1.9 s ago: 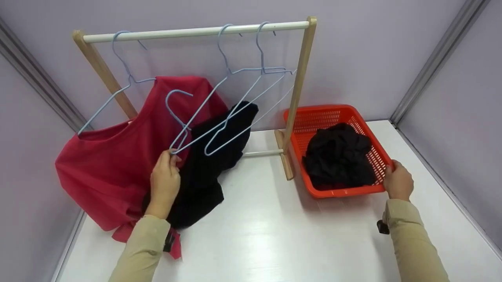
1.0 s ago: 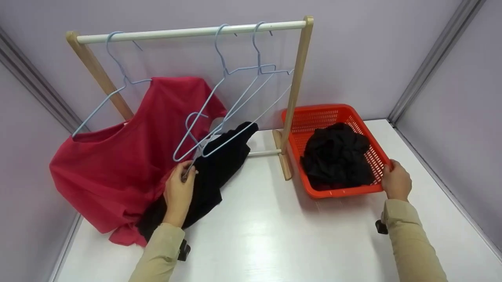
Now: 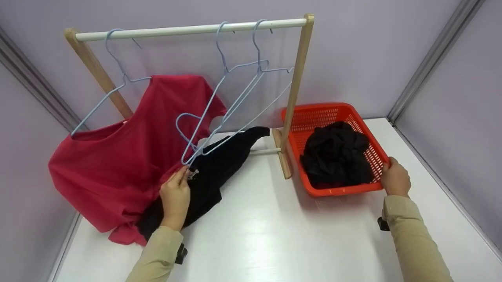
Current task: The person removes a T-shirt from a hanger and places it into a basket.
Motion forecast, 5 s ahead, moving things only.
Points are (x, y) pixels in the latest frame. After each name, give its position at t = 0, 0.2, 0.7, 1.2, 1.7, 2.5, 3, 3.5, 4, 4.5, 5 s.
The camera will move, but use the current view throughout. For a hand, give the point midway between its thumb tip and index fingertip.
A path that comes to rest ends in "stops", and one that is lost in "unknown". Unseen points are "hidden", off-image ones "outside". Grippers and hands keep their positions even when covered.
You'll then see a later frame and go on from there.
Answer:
light blue wire hanger: (196, 149) (197, 149) (200, 152) (203, 156) (207, 160) (205, 158) (197, 158) (182, 162) (185, 162) (186, 163) (183, 157)
left hand: (189, 167) (190, 168) (191, 169) (193, 171) (196, 173) (209, 161) (200, 160) (184, 163) (188, 162) (187, 162) (181, 157)
right hand: (386, 160) (385, 157) (290, 149) (229, 154) (224, 161) (230, 155) (247, 139) (267, 136) (265, 142) (266, 146) (270, 148)

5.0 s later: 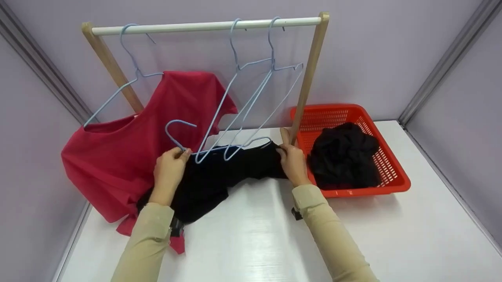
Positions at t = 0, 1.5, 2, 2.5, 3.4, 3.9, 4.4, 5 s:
black T-shirt: (215, 177) (222, 201) stops
light blue wire hanger: (191, 153) (208, 146) (215, 146) (216, 146) (206, 137) (203, 138) (208, 136) (203, 132)
left hand: (190, 153) (216, 145) (221, 148) (222, 151) (209, 151) (207, 151) (213, 150) (206, 144)
right hand: (278, 147) (223, 168) (227, 173) (228, 176) (235, 213) (247, 222) (229, 209) (222, 203)

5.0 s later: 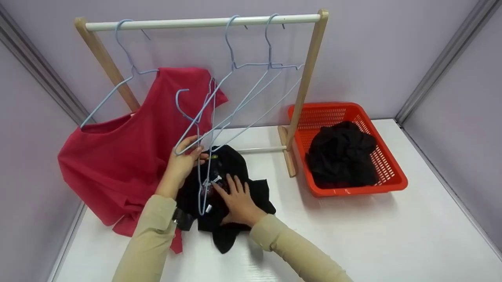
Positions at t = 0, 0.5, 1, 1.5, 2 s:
black T-shirt: (220, 200) (219, 195) (220, 192) (227, 188) hidden
light blue wire hanger: (200, 130) (194, 132) (189, 136) (185, 130) hidden
left hand: (204, 142) (195, 147) (190, 150) (180, 145) unknown
right hand: (219, 202) (218, 204) (229, 196) (243, 183) unknown

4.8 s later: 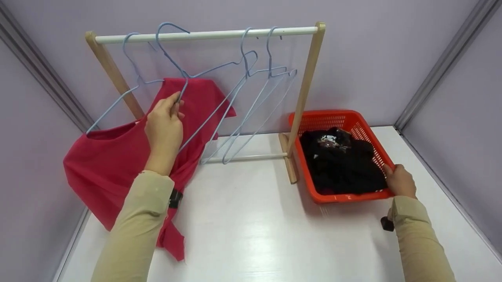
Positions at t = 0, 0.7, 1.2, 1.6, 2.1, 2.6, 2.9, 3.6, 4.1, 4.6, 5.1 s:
light blue wire hanger: (190, 81) (203, 79) (208, 84) stops
red T-shirt: (133, 161) (133, 161) (133, 161) (133, 161) (133, 161) (133, 161) (145, 166) (158, 162) (161, 160) (160, 158) (163, 153)
light blue wire hanger: (140, 85) (140, 85) (140, 85) (140, 85) (140, 85) (140, 85) (141, 86) (148, 83) (143, 83) (136, 82) (130, 79)
left hand: (182, 99) (194, 94) (198, 99) (197, 100) (167, 101) (108, 109) (110, 118) (124, 115) (120, 116) (114, 120) (109, 118)

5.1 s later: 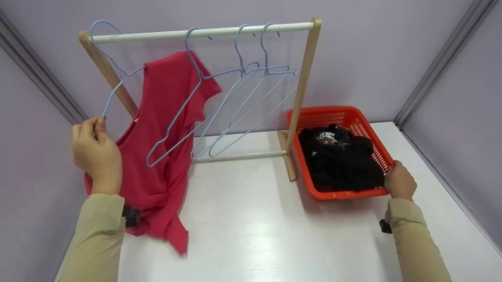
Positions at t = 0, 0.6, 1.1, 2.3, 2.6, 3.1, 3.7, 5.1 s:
red T-shirt: (155, 154) (154, 150) (151, 152) (169, 170) (176, 174) (181, 178) (190, 179) (186, 178)
light blue wire hanger: (125, 79) (114, 76) (111, 79) (151, 118) (163, 126) (178, 133) (194, 140) (223, 155)
left hand: (105, 118) (96, 117) (93, 122) (137, 154) (148, 161) (167, 168) (182, 174) (206, 182)
right hand: (390, 164) (391, 164) (390, 164) (391, 164) (391, 164) (391, 164) (392, 161) (262, 166)

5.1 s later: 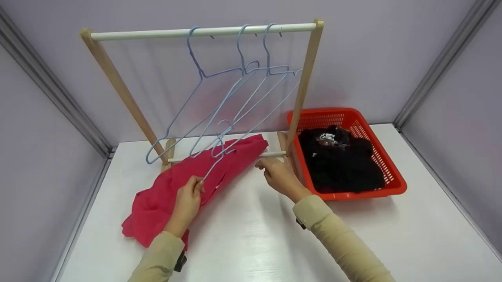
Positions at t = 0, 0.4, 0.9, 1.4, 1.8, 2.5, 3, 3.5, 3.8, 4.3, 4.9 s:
red T-shirt: (187, 177) (191, 174) (193, 175) (195, 172) (187, 180) (205, 182) (199, 186) (199, 185) (200, 185) (207, 183) (209, 194)
light blue wire hanger: (223, 155) (228, 159) (224, 167) (225, 172) (220, 176) (205, 173) (189, 175) (187, 175) (196, 171) (207, 166) (212, 167)
left hand: (206, 181) (202, 183) (199, 186) (209, 181) (223, 177) (206, 174) (192, 174) (189, 172) (195, 171) (208, 165) (214, 168)
right hand: (262, 166) (254, 158) (243, 162) (241, 167) (238, 168) (259, 150) (270, 152) (271, 158) (267, 165) (247, 173) (215, 182)

